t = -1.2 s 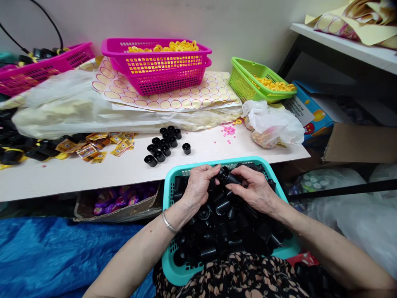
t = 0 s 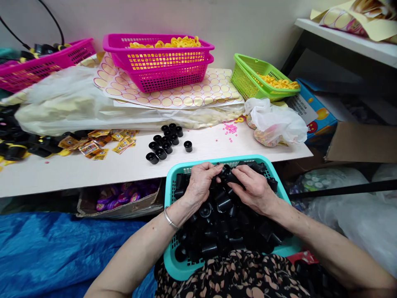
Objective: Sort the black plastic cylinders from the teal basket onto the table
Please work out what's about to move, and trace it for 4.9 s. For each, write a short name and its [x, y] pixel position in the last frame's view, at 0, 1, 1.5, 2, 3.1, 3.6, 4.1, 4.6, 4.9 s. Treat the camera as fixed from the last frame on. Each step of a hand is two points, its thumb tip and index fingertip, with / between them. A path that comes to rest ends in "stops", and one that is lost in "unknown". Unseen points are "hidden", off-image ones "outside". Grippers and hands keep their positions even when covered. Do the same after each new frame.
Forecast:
black plastic cylinder: [188, 147] [188, 147] [188, 147] [188, 147] [188, 147] [188, 147] [174, 141] hidden hidden
black plastic cylinder: [228, 174] [233, 175] [233, 172] [238, 174] hidden [133, 161] [146, 151] [147, 144] [147, 144]
left hand: [224, 165]/[217, 176] [216, 158]/[220, 170] [215, 160]/[220, 169] [222, 159]/[225, 168] [230, 177]/[235, 174] [143, 158]/[133, 153] [163, 151]/[143, 145] [165, 150]/[142, 132] [130, 140]/[132, 136]
right hand: [233, 183]/[228, 176] [234, 181]/[230, 173] [237, 178]/[229, 166] [234, 180]/[233, 163] [228, 182]/[224, 158] [205, 151]/[204, 143] [168, 152]/[176, 134] unknown

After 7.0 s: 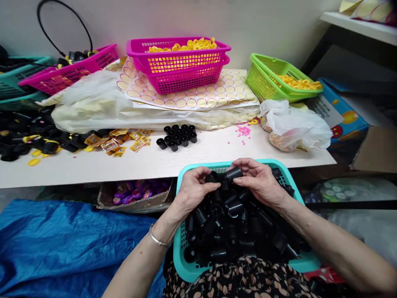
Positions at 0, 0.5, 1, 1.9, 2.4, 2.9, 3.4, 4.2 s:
black plastic cylinder: [233, 174] [236, 177] [233, 176] [173, 160] [157, 149] [162, 141] stops
short black plastic sleeve: [212, 178] [220, 175] [218, 175] hidden hidden hidden hidden hidden
black plastic cylinder: hidden hidden hidden hidden [225, 187] [230, 170] [254, 166] [297, 178]
left hand: [220, 184]/[215, 175] [219, 170]/[215, 173] [221, 174]/[214, 175] [180, 161]/[176, 156] [164, 150]/[159, 150] [163, 150]/[154, 142] [217, 185]/[215, 190] [234, 210]/[232, 202]
right hand: [236, 183]/[235, 166] [238, 188]/[238, 172] [235, 186]/[232, 173] [224, 182]/[215, 178] [226, 192]/[223, 187] [234, 164]/[228, 164] [259, 174]/[256, 161] [291, 187]/[294, 172]

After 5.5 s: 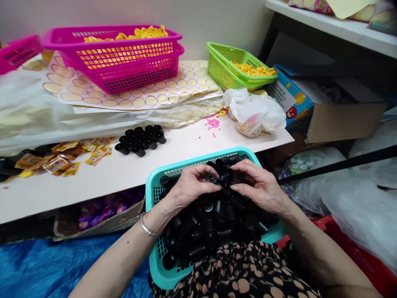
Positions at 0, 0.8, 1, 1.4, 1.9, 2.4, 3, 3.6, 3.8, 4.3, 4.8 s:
black plastic cylinder: [234, 176] [218, 182] [215, 173] [160, 160] [125, 157] hidden hidden hidden hidden hidden hidden
black plastic cylinder: hidden hidden hidden hidden hidden hidden [247, 159] [260, 170] [260, 173] [236, 180] [220, 177]
left hand: [222, 188]/[220, 177] [221, 191]/[219, 178] [214, 176]/[214, 162] [166, 162]/[159, 151] [138, 157]/[121, 150] [146, 160]/[139, 152] [212, 170]/[219, 173] [236, 193]/[232, 189] [236, 192]/[237, 189] [230, 187]/[230, 179] [218, 184]/[220, 176]
right hand: [235, 187]/[230, 172] [228, 187]/[213, 180] [217, 182]/[210, 172] [197, 167]/[197, 158] [198, 152]/[200, 152] [224, 172]/[220, 167] [243, 169]/[244, 159] [257, 177]/[254, 165] [256, 181]/[252, 168] [238, 189]/[228, 176] [226, 185]/[214, 175]

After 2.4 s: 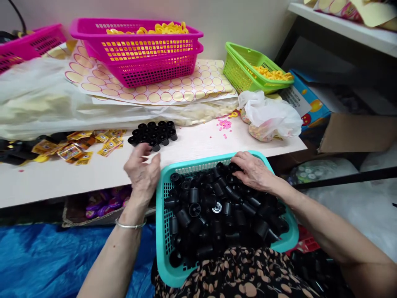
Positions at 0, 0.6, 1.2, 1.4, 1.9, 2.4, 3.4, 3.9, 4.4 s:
black plastic cylinder: hidden [264, 163] [274, 175] [275, 178] [251, 183] [235, 179] [198, 142] [187, 131] [187, 131]
left hand: [160, 155]/[153, 147] [225, 170]/[232, 174] [248, 195]/[244, 191] [248, 195]/[249, 192] [245, 189]/[244, 182] [234, 185]/[235, 178] [193, 138]/[196, 138] [207, 144]/[208, 143] [222, 186]/[228, 185]
right hand: [236, 174]/[232, 168] [259, 173]/[260, 162] [271, 181]/[268, 169] [270, 185]/[267, 172] [253, 192]/[244, 178] [241, 187]/[229, 176] [236, 172]/[235, 172] [238, 179]/[234, 175] [239, 181]/[235, 182]

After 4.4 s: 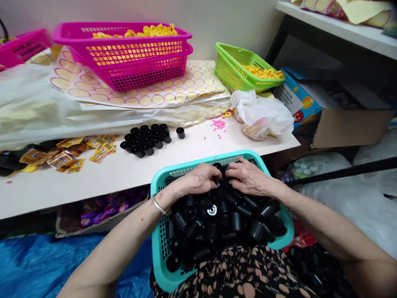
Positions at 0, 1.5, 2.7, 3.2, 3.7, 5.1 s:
black plastic cylinder: [181, 132] [181, 132] [181, 132] [162, 133] hidden hidden
black plastic cylinder: hidden [229, 167] [118, 154] [119, 145] [119, 136] [119, 136]
left hand: [217, 188]/[222, 187] [215, 167]/[209, 161] [127, 157]/[116, 150] unknown
right hand: [233, 181]/[230, 183] [232, 175]/[229, 163] [183, 156]/[184, 142] [156, 148]/[161, 130] [190, 155]/[192, 143] [227, 159]/[225, 159]

